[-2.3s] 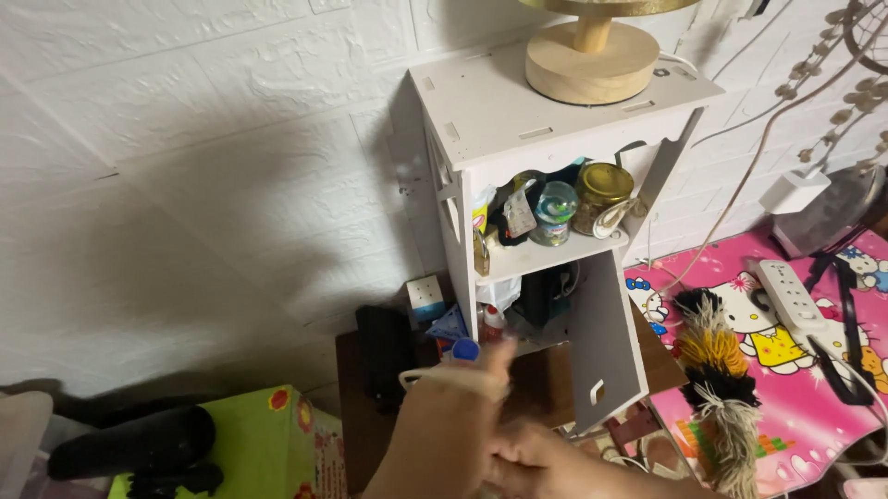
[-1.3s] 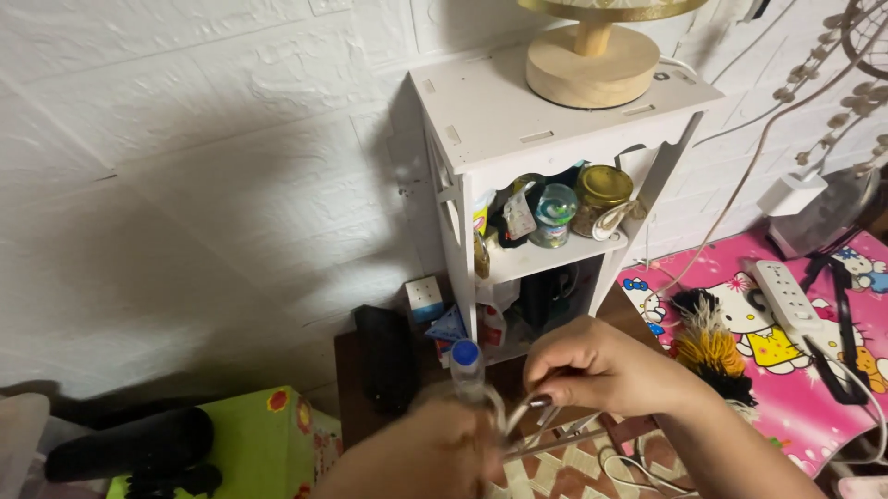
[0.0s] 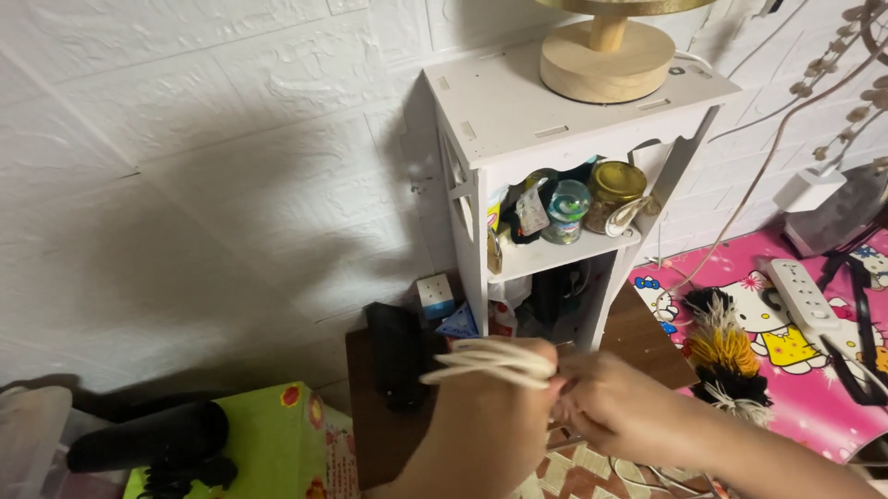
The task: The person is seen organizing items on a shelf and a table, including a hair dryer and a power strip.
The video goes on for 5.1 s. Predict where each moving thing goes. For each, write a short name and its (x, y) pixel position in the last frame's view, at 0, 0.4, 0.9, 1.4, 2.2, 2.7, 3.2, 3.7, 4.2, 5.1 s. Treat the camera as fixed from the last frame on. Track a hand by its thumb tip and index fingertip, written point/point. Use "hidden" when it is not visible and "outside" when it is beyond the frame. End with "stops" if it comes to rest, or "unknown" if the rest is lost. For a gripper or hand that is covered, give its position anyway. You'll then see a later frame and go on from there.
white USB cable: (494, 362) (524, 360) (531, 365) (540, 367) (554, 333) (546, 330) (539, 329) (550, 330) (540, 329) (536, 315)
left hand: (528, 390)/(457, 351) (544, 403)/(552, 386) (539, 410)/(548, 404) (517, 360)/(529, 344) (512, 357)/(487, 328) (484, 356)/(467, 333) (526, 387)/(518, 305) (500, 368)/(506, 335) (521, 368)/(502, 310) (492, 375)/(491, 392)
right hand: (558, 406)/(570, 424) (551, 401)/(561, 379) (560, 360)/(541, 353) (555, 334)/(543, 327) (571, 279)/(565, 303) (566, 278)/(558, 299) (559, 285)/(548, 299) (572, 285)/(558, 301) (560, 286)/(546, 295) (570, 279)/(556, 284)

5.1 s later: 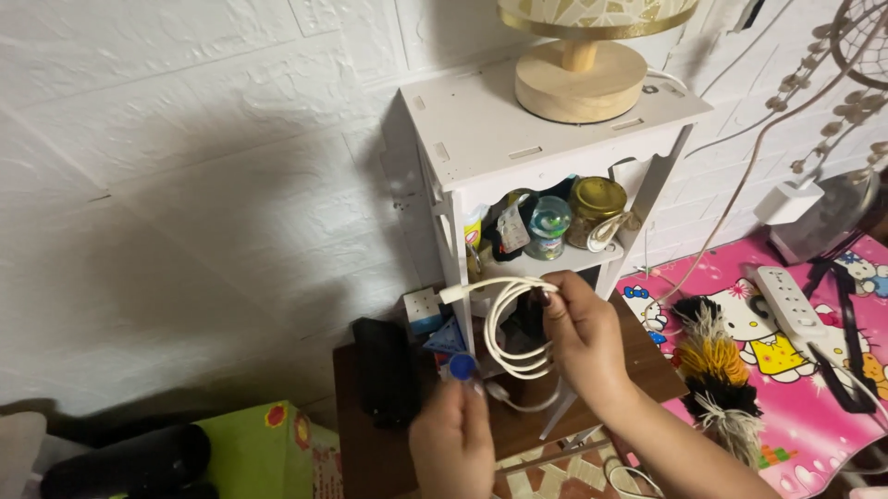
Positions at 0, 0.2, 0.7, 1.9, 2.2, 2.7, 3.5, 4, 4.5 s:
white USB cable: (516, 330) (517, 327) (522, 319) (516, 360) (526, 346) (512, 343) (507, 344) (505, 330) (518, 371)
left hand: (475, 391)/(475, 408) (509, 402)/(509, 371) (478, 370)/(480, 334) (354, 328)/(359, 327) (416, 349)/(429, 325) (458, 362)/(466, 342) (474, 373)/(470, 320) (509, 365)/(511, 353) (484, 316)/(475, 304)
right hand: (548, 293)/(535, 298) (555, 285)/(539, 291) (547, 281)/(539, 299) (538, 323)/(521, 329) (546, 303)/(529, 318) (534, 304)/(520, 321) (540, 304)/(533, 305) (536, 315)/(529, 305) (539, 346)/(519, 334)

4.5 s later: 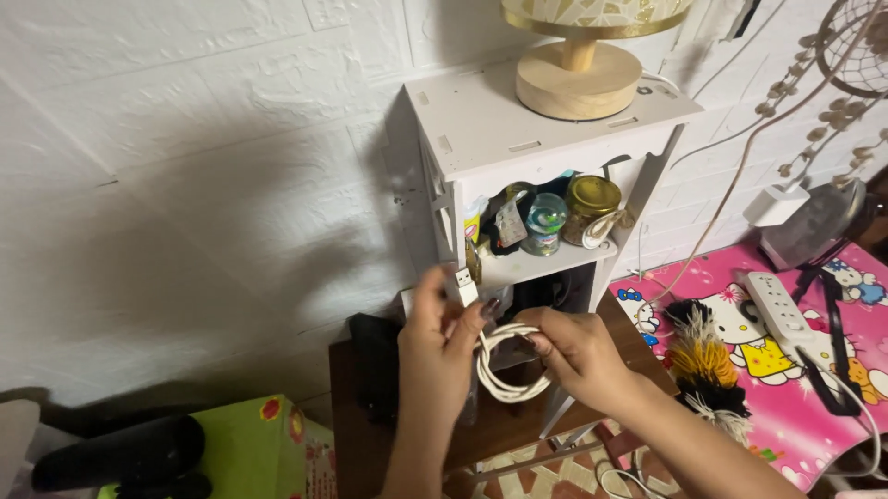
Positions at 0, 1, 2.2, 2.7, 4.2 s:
white cabinet door: (558, 405) (588, 342) (585, 308) (539, 322) (512, 341)
clear bottle with blue cap: (468, 403) (468, 403) (468, 403) (461, 363) outside
left hand: (481, 308)/(472, 296) (500, 350)/(504, 331) (547, 348)/(539, 294) (468, 405)/(423, 375) outside
right hand: (533, 338)/(514, 328) (580, 355)/(574, 351) (581, 338)/(600, 329) (512, 393)/(517, 395) outside/(334, 470)

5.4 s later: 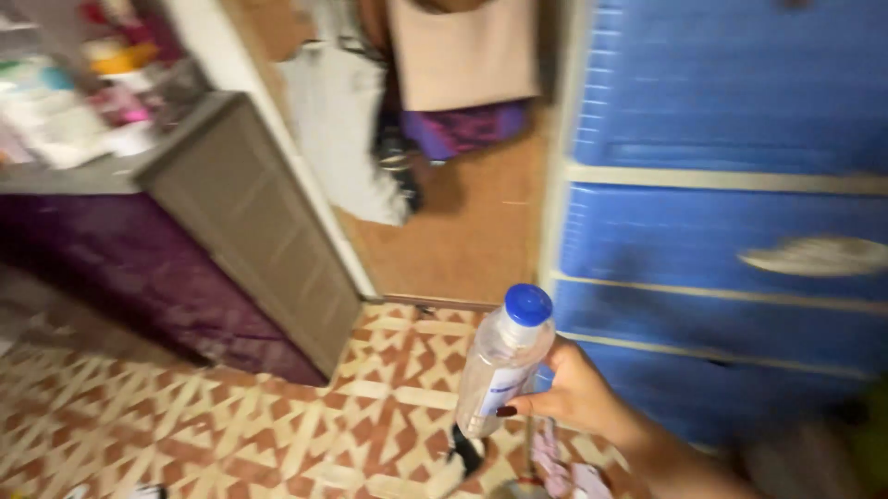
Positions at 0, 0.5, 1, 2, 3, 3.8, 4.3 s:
clear bottle with blue cap: (502, 363) (314, 326) (225, 204) (57, 106) (64, 97) stops
right hand: (500, 409)/(493, 352) (315, 362)/(315, 317) (240, 237)/(233, 200) (79, 138)/(83, 100) (172, 130)/(157, 111) (192, 142)/(182, 134) (171, 157)/(165, 151)

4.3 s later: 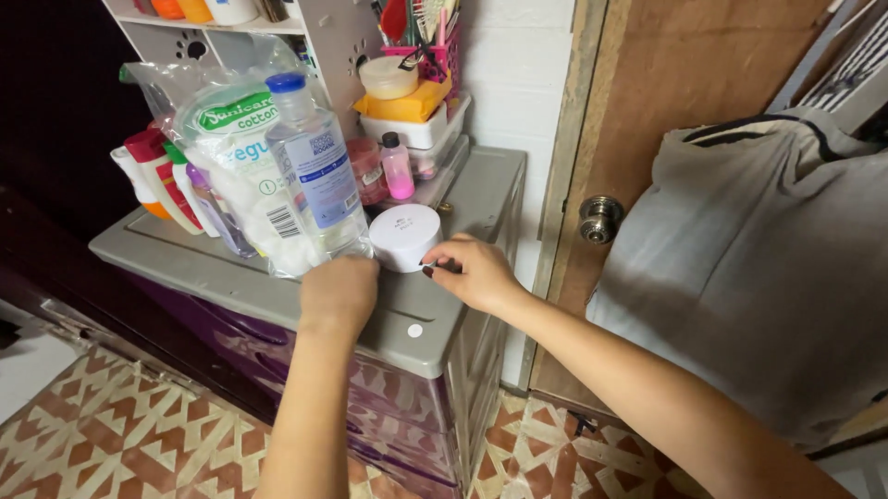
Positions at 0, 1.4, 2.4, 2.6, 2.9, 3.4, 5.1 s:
left hand: (362, 275)/(370, 279) (358, 283)/(377, 267) (365, 283)/(368, 269) (365, 276)/(369, 263) (380, 277)/(401, 267) (352, 274)/(363, 270) (262, 306)/(262, 295)
right hand: (435, 274)/(427, 260) (423, 223)/(412, 218) (421, 282)/(424, 276) (420, 272)/(420, 268) (423, 249)/(423, 241) (443, 239)/(439, 232) (412, 261)/(400, 252)

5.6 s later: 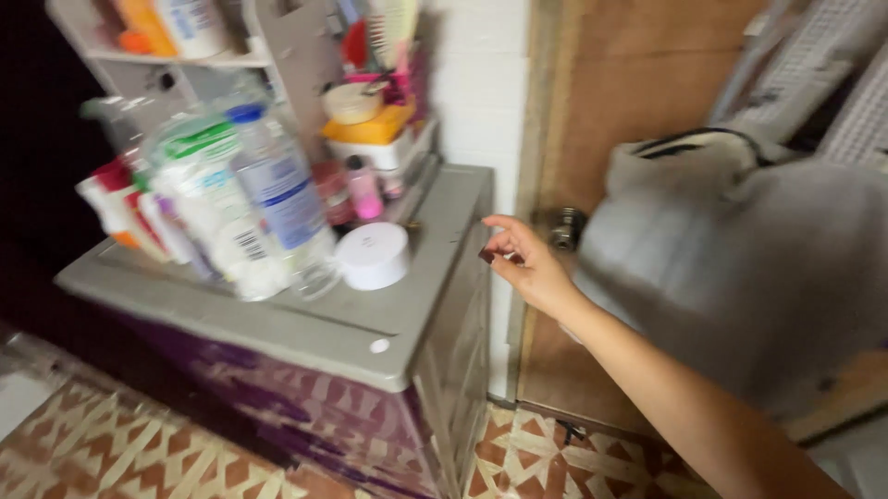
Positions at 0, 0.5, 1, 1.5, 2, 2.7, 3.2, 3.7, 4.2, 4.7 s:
right hand: (490, 261)/(486, 223) outside unknown

